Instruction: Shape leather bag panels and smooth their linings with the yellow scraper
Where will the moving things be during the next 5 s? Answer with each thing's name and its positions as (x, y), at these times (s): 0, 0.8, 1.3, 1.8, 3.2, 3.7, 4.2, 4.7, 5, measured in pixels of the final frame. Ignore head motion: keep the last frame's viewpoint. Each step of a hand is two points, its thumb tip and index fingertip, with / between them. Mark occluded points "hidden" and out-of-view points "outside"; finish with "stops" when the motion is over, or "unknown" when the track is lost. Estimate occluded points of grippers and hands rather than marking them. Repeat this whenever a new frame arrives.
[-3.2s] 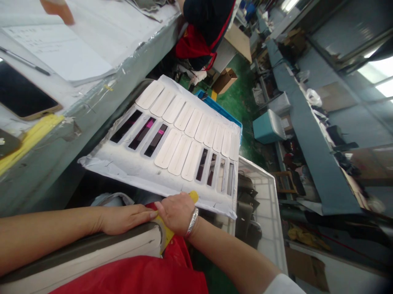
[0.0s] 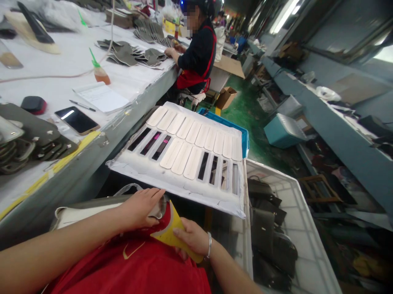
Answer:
yellow scraper: (176, 235) (166, 227) (163, 230) (162, 217) (146, 198) (116, 198) (74, 194) (63, 197) (63, 199)
olive leather bag with cream lining: (101, 212) (91, 212) (92, 207) (93, 206) (107, 222) (99, 218) (105, 213) stops
left hand: (155, 219)/(165, 191) (143, 218)/(167, 194) (139, 232)/(160, 195) (148, 217)/(162, 192) (75, 225)/(82, 199) (30, 211)/(76, 199) (38, 213)/(83, 204) (50, 219)/(75, 212) (61, 226)/(74, 218)
right hand: (173, 228)/(172, 230) (158, 218)/(158, 226) (155, 217)/(154, 225) (155, 204)/(156, 211) (134, 193)/(141, 188) (113, 190)/(119, 187) (55, 195)/(76, 187) (30, 206)/(60, 192) (31, 207)/(61, 194)

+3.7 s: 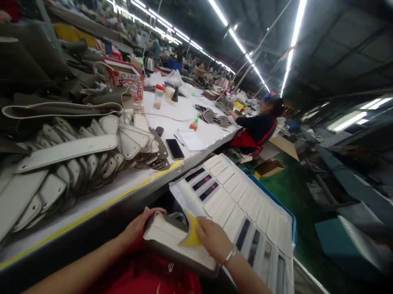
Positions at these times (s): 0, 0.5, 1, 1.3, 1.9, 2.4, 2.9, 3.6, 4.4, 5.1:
yellow scraper: (194, 234) (167, 210) (163, 209) (164, 211) (168, 218) (183, 236) (206, 263) (200, 287) (205, 290) outside
olive leather bag with cream lining: (179, 245) (178, 241) (174, 238) (174, 242) (174, 233) (183, 246) (177, 247) (181, 252) (182, 252) (177, 252)
left hand: (149, 209)/(165, 214) (144, 211)/(158, 217) (143, 219)/(148, 220) (146, 229)/(148, 226) (152, 216)/(158, 213) (157, 208)/(165, 213) (163, 218)/(166, 221) (153, 227)/(164, 218) (162, 225)/(167, 218) (152, 227)/(160, 216)
right hand: (197, 226)/(195, 222) (159, 204)/(167, 204) (149, 206)/(158, 202) (151, 207)/(160, 205) (158, 209)/(163, 211) (173, 216)/(180, 222) (213, 240)/(204, 258) (210, 263)/(196, 282) (215, 268)/(199, 287) (198, 293)/(189, 279)

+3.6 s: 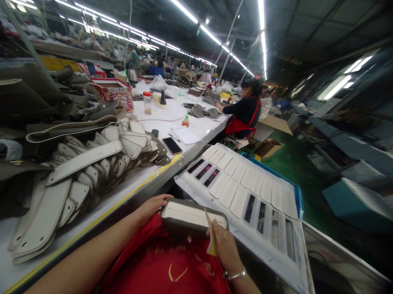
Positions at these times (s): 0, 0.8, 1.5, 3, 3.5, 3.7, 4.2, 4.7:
yellow scraper: (212, 237) (216, 237) (208, 247) (147, 242) (151, 232) (153, 230) (154, 226) (156, 229)
olive leather bag with cream lining: (193, 219) (194, 219) (190, 220) (190, 217) (193, 213) stops
left hand: (167, 204)/(174, 198) (173, 202)/(177, 198) (166, 204)/(171, 197) (155, 192)/(169, 195) (164, 190)/(171, 194) (164, 190)/(171, 193) (168, 189)/(170, 193) (173, 195)/(171, 194)
right hand: (216, 219)/(208, 236) (221, 221)/(211, 238) (209, 234)/(201, 230) (156, 226)/(149, 233) (161, 217)/(152, 228) (163, 215)/(153, 229) (164, 212)/(151, 226) (166, 214)/(157, 224)

